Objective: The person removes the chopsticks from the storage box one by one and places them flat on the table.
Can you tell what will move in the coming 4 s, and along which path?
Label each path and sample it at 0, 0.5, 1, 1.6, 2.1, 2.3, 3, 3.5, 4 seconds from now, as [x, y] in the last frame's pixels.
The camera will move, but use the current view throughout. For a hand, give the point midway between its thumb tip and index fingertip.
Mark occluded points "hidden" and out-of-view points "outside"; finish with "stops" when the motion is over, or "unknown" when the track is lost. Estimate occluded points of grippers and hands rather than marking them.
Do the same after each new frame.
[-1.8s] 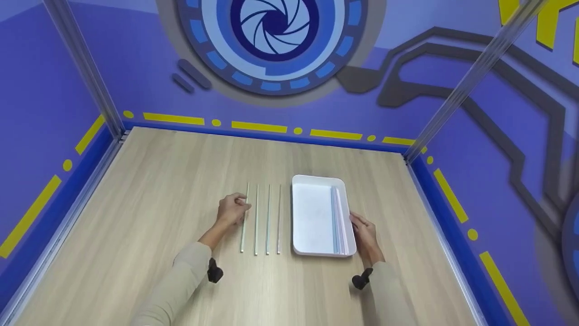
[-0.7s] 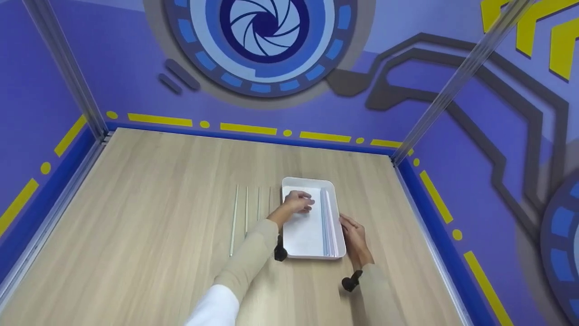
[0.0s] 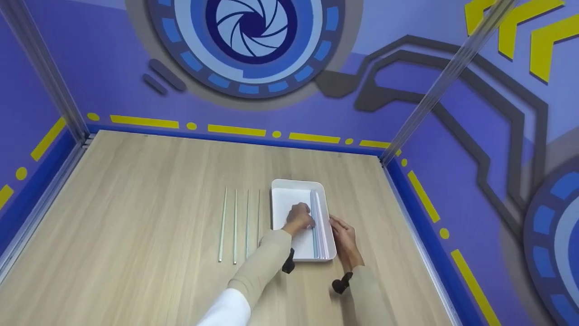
light blue chopstick: [313, 224] [313, 224] [306, 224] [301, 224] [302, 222] [301, 220] [290, 219] [271, 215] [250, 214]
left hand: [315, 222] [316, 223] [309, 224] [306, 222] [307, 219] [307, 217] [295, 213] [276, 210] [255, 208]

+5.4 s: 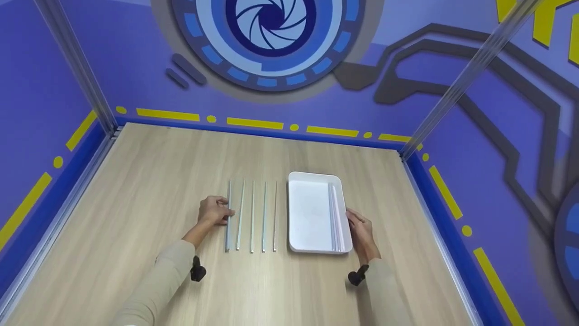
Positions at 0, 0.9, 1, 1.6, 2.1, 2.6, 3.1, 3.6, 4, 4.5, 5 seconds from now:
light blue chopstick: [331, 216] [331, 216] [331, 216] [331, 216] [331, 216] [331, 216] [332, 217] [326, 217] [323, 218] [323, 215] [321, 208]
left hand: [235, 210] [234, 205] [235, 200] [278, 190] [312, 192] [329, 207] [335, 217] [330, 214] [329, 218] [327, 214] [326, 208]

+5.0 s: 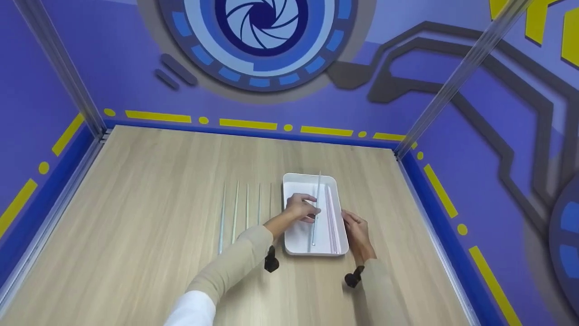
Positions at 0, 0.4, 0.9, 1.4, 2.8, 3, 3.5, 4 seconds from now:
light blue chopstick: [317, 209] [308, 206] [300, 202] [280, 199] [218, 204] [216, 207] [212, 216] [211, 218]
left hand: [322, 210] [313, 208] [305, 204] [284, 199] [223, 200] [220, 207] [217, 214] [217, 217]

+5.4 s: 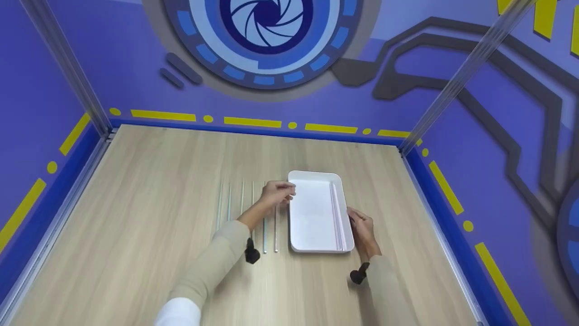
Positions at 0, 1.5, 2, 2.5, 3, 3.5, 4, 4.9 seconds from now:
pink chopstick: [333, 216] [333, 216] [319, 215] [314, 215] [313, 209] [304, 204] [279, 201] [234, 201]
left hand: [297, 192] [334, 213] [326, 209] [321, 211] [318, 208] [308, 203] [283, 201] [238, 200]

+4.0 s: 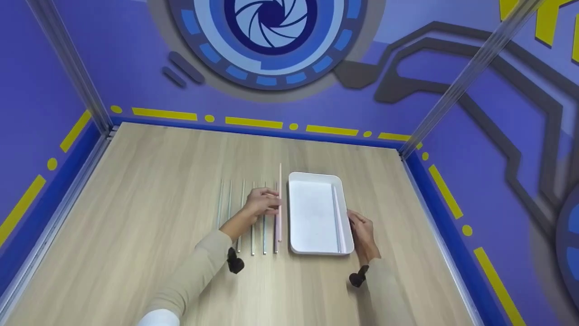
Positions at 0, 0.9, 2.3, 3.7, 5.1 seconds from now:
pink chopstick: [280, 202] [234, 201] [206, 213] stops
left hand: [283, 202] [238, 200] [212, 212] [302, 188] [337, 215]

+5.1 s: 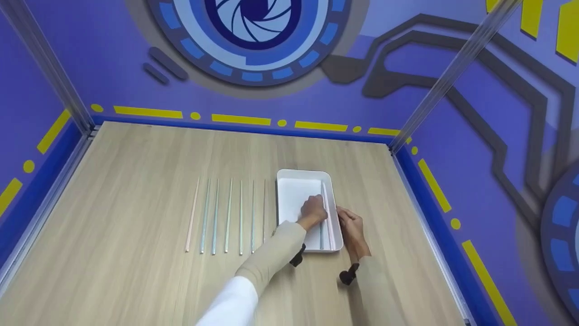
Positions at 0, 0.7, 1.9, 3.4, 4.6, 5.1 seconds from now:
light blue chopstick: [322, 216] [310, 216] [312, 206] [270, 200] [204, 214] [185, 211]
left hand: [326, 212] [316, 213] [315, 206] [275, 200] [210, 204] [190, 207]

